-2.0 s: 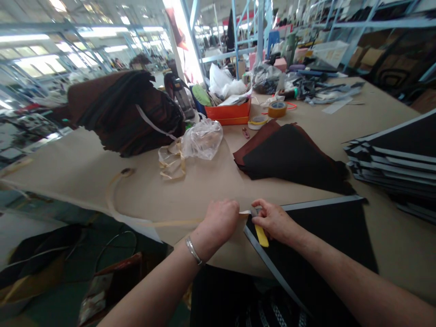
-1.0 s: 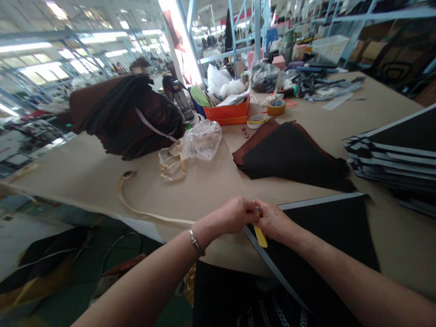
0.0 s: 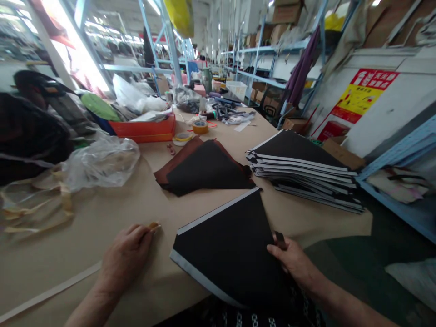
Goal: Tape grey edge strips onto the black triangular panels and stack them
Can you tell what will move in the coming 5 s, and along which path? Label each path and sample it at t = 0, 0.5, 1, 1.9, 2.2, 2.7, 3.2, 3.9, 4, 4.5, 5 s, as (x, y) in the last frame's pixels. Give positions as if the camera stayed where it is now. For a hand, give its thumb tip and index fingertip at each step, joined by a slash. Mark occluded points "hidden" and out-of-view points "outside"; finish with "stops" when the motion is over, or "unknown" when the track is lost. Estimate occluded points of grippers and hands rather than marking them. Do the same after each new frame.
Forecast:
yellow-handled knife: (281, 243) (332, 94) hidden hidden hidden (203, 215) (238, 213) (256, 204) (271, 200) (274, 206) (271, 211)
long grey tape strip with tan backing: (58, 289) (65, 281) (72, 273) outside outside outside (75, 274) (125, 280) (199, 244) stops
black triangular panel: (232, 250) (275, 122) (276, 134) (276, 151) stops
black triangular panel: (206, 167) (206, 167) (206, 167) (200, 164) (204, 164) (198, 182) (206, 206) stops
right hand: (265, 246)/(262, 247) (305, 111)/(298, 106) unknown

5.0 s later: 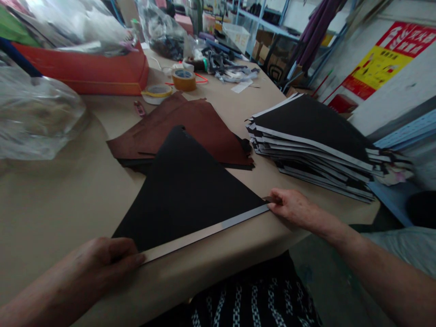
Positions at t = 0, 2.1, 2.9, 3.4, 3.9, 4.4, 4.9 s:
yellow-handled knife: (272, 200) (147, 261) (133, 285) (137, 293) (137, 294) (157, 268) (227, 162)
long grey tape strip with tan backing: (177, 244) outside outside hidden hidden hidden outside
black triangular panel: (185, 192) (185, 192) (185, 192) (185, 192) (185, 192) (185, 192) (198, 191)
left hand: (141, 258)/(126, 278) outside (95, 290)/(97, 279) (97, 286)/(93, 286) (88, 290)/(84, 301) (72, 297)/outside (128, 268)/(127, 281)
right hand: (272, 205)/(274, 206) (127, 259)/(135, 263) (120, 280)/(121, 278) (129, 283)/(117, 268) (129, 283)/(114, 272) (147, 261)/(141, 241) (217, 169)/(221, 170)

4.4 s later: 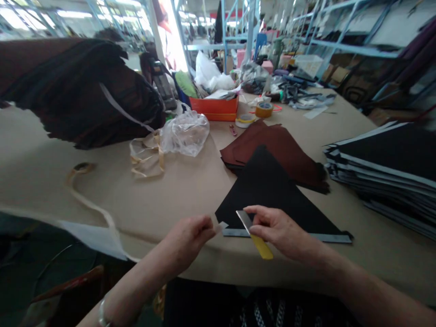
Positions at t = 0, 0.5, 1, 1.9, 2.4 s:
yellow-handled knife: (255, 236) (302, 177) (331, 235) (309, 230) (332, 237)
long grey tape strip with tan backing: (121, 250) (144, 235) (149, 231) (167, 217) (182, 219)
black triangular panel: (271, 195) (268, 195) (290, 249) (286, 250) (295, 258)
left hand: (215, 229)/(206, 239) (232, 229)/(230, 238) (243, 227)/(235, 237) (276, 235)/(266, 243) (297, 240)/(285, 246)
right hand: (251, 228)/(243, 214) (292, 181)/(294, 183) (330, 247)/(339, 255) (310, 231)/(301, 217) (329, 248)/(321, 245)

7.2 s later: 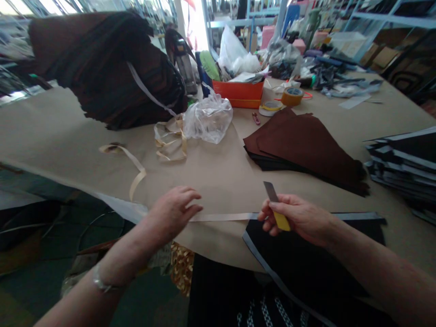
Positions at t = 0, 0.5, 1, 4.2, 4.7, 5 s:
yellow-handled knife: (277, 207) (273, 212) (263, 235) outside (320, 170) (316, 168)
long grey tape strip with tan backing: (144, 209) (176, 188) (183, 179) (178, 182) (176, 183) (174, 182)
left hand: (200, 205)/(200, 200) (235, 214)/(234, 215) (244, 214)/(239, 215) (231, 195)/(228, 197) stops
right hand: (265, 204)/(265, 212) (264, 208)/(264, 215) (257, 227)/(253, 206) outside (324, 172)/(322, 163) (329, 168)/(321, 165)

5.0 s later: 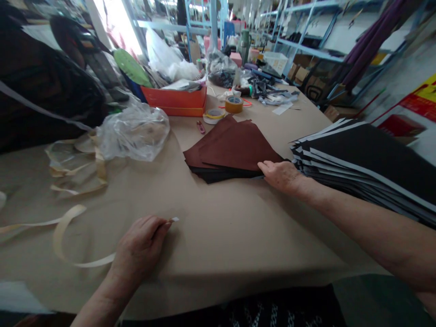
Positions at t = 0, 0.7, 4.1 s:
yellow-handled knife: (256, 174) (247, 171) (282, 246)
long grey tape strip with tan backing: (59, 241) (57, 240) (100, 240)
black triangular panel with brown reverse: (238, 147) (234, 147) (248, 206)
left hand: (169, 226)/(167, 230) (169, 225)/(166, 231) (236, 259)/(228, 275)
right hand: (266, 173)/(261, 170) (251, 170)/(250, 169) (268, 256)/(262, 249)

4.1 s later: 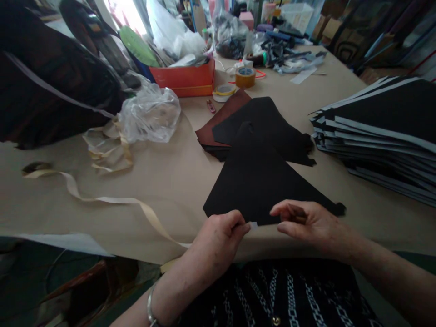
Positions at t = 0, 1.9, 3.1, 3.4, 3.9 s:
yellow-handled knife: (294, 216) (349, 206) (335, 189) (325, 201) (322, 211)
long grey tape strip with tan backing: (133, 203) (157, 227) (165, 237) (192, 233) (203, 234)
left hand: (248, 225)/(241, 238) (216, 221)/(208, 230) (241, 223)/(243, 219) (280, 218)/(277, 216) (282, 220)/(286, 224)
right hand: (280, 224)/(274, 219) (326, 211)/(326, 213) (315, 202)/(310, 199) (311, 210)/(302, 203) (311, 214)/(306, 213)

